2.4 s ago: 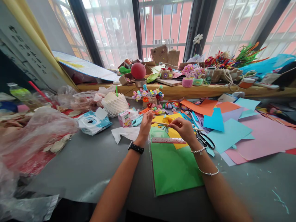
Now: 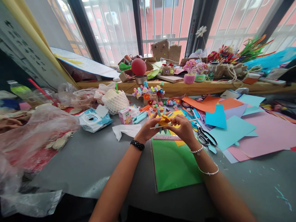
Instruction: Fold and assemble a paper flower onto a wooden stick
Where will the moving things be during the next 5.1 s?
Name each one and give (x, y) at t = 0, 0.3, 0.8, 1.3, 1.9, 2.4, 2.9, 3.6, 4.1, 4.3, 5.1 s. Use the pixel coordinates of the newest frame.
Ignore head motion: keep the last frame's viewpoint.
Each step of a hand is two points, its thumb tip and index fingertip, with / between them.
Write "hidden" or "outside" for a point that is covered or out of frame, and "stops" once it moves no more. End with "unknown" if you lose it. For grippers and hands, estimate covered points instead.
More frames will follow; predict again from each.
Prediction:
thin wooden stick: (162, 126) (164, 122) (170, 113) (172, 121) (170, 126) (173, 119) (180, 118) (177, 118) (179, 117) (174, 115) (178, 114)
left hand: (162, 119)/(164, 108) (162, 120)/(163, 111) (163, 118)/(166, 115) (164, 127)/(167, 116) (163, 125)/(164, 118) (164, 125)/(166, 117) (164, 124)/(164, 113) (168, 130)/(168, 115) (167, 125)/(164, 115) stops
right hand: (164, 127)/(173, 126) (167, 122)/(175, 126) (165, 128)/(167, 119) (167, 127)/(168, 121) (168, 125)/(169, 122) (168, 123)/(168, 120) (169, 122)/(172, 119) (168, 124)/(168, 123) (170, 122)/(172, 118) (169, 121)/(172, 118) (172, 120)/(169, 116)

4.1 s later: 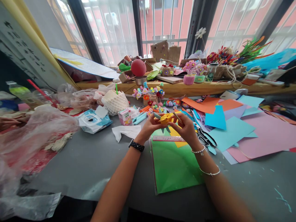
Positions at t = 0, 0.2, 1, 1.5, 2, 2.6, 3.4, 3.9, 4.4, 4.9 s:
yellow paper flower with light blue sepals: (166, 119) (165, 119) (165, 120) (167, 123) (164, 117) (163, 117) (168, 123) (168, 126) (169, 129) (169, 131)
thin wooden stick: (179, 118) (173, 117) (177, 115) (175, 120) (178, 118) (174, 120) (173, 117) (171, 119) (175, 120) (178, 119)
left hand: (167, 127)/(164, 116) (167, 125)/(163, 114) (166, 125)/(163, 114) (169, 128)/(168, 117) (164, 122)/(162, 112) (162, 116)/(162, 120) (168, 124)/(168, 123) stops
right hand: (169, 123)/(172, 120) (169, 122)/(172, 119) (172, 121)/(169, 117) (174, 121)/(174, 123) (174, 121)/(173, 122) (173, 120)/(173, 122) (173, 119)/(176, 126) (169, 120)/(172, 126) (170, 123)/(170, 120) (169, 123)/(172, 123)

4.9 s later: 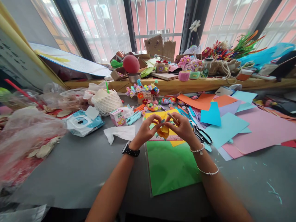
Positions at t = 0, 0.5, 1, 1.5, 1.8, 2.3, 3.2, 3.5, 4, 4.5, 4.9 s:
thin wooden stick: (173, 118) (174, 120) (175, 121) (174, 121) (173, 119) (166, 118) (165, 120) (171, 116) (172, 114) (170, 115) (165, 119)
right hand: (164, 123)/(167, 122) (163, 124)/(167, 121) (163, 124)/(168, 121) (163, 125)/(167, 124) (164, 126)/(167, 125) (165, 127)/(166, 126) (167, 121)/(167, 122) (169, 118)/(169, 118) (168, 121)/(166, 121) stops

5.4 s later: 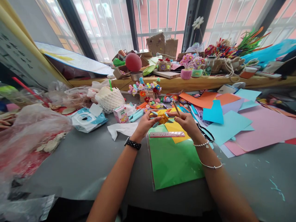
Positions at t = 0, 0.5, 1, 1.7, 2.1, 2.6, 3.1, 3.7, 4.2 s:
yellow paper flower with light blue sepals: (162, 118) (163, 119) (164, 113) (156, 114) (158, 119) (157, 114) (156, 114) (160, 117) (161, 118)
thin wooden stick: (177, 110) (173, 114) (168, 121) (169, 111) (163, 116) (170, 109) (169, 106) (161, 120) (161, 122)
left hand: (162, 117)/(159, 112) (162, 119)/(160, 113) (156, 112)/(156, 111) (162, 118)/(158, 108) (165, 122)/(162, 113) (163, 119)/(159, 110) (162, 119)/(157, 108) (165, 123)/(162, 110) (167, 125)/(164, 113)
right hand: (175, 118)/(167, 115) (173, 118)/(166, 115) (171, 116)/(170, 117) (167, 119)/(169, 109) (170, 117)/(167, 120) (176, 112)/(176, 114) (177, 111)/(176, 111) (165, 121)/(166, 119) (165, 123)/(166, 123)

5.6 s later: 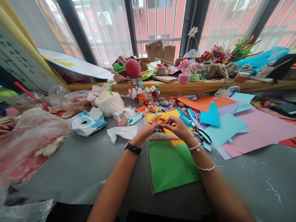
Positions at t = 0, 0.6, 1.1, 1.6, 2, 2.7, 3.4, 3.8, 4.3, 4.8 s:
left hand: (163, 122)/(164, 116) (164, 121)/(165, 114) (167, 130)/(166, 115) (166, 129)/(164, 115) (166, 127)/(164, 113) (164, 124)/(164, 114) (165, 130)/(164, 112) stops

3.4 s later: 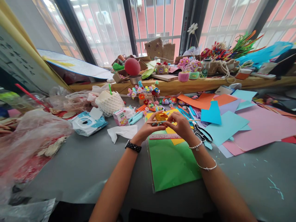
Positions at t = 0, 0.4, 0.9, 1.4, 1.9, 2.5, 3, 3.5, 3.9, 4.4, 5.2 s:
thin wooden stick: (160, 122) (159, 123) (160, 123) (160, 123) (160, 122) (175, 103) (166, 111) (162, 120) (161, 121) (160, 121) (163, 123)
left hand: (166, 129)/(164, 111) (165, 129)/(164, 111) (166, 129)/(163, 110) (166, 130)/(163, 110) (166, 128)/(163, 111) (165, 124)/(163, 112) (165, 123)/(161, 109) (166, 126)/(163, 110) (166, 126)/(164, 111) (163, 119)/(165, 115) (166, 122)/(166, 113)
right hand: (163, 122)/(170, 123) (164, 123)/(170, 124) (163, 123)/(170, 124) (163, 123)/(170, 123) (162, 123)/(169, 124) (171, 114)/(173, 113) (172, 114)/(168, 117) (165, 122)/(165, 121) (165, 123)/(165, 122) (165, 121)/(163, 122) (163, 124)/(172, 120)

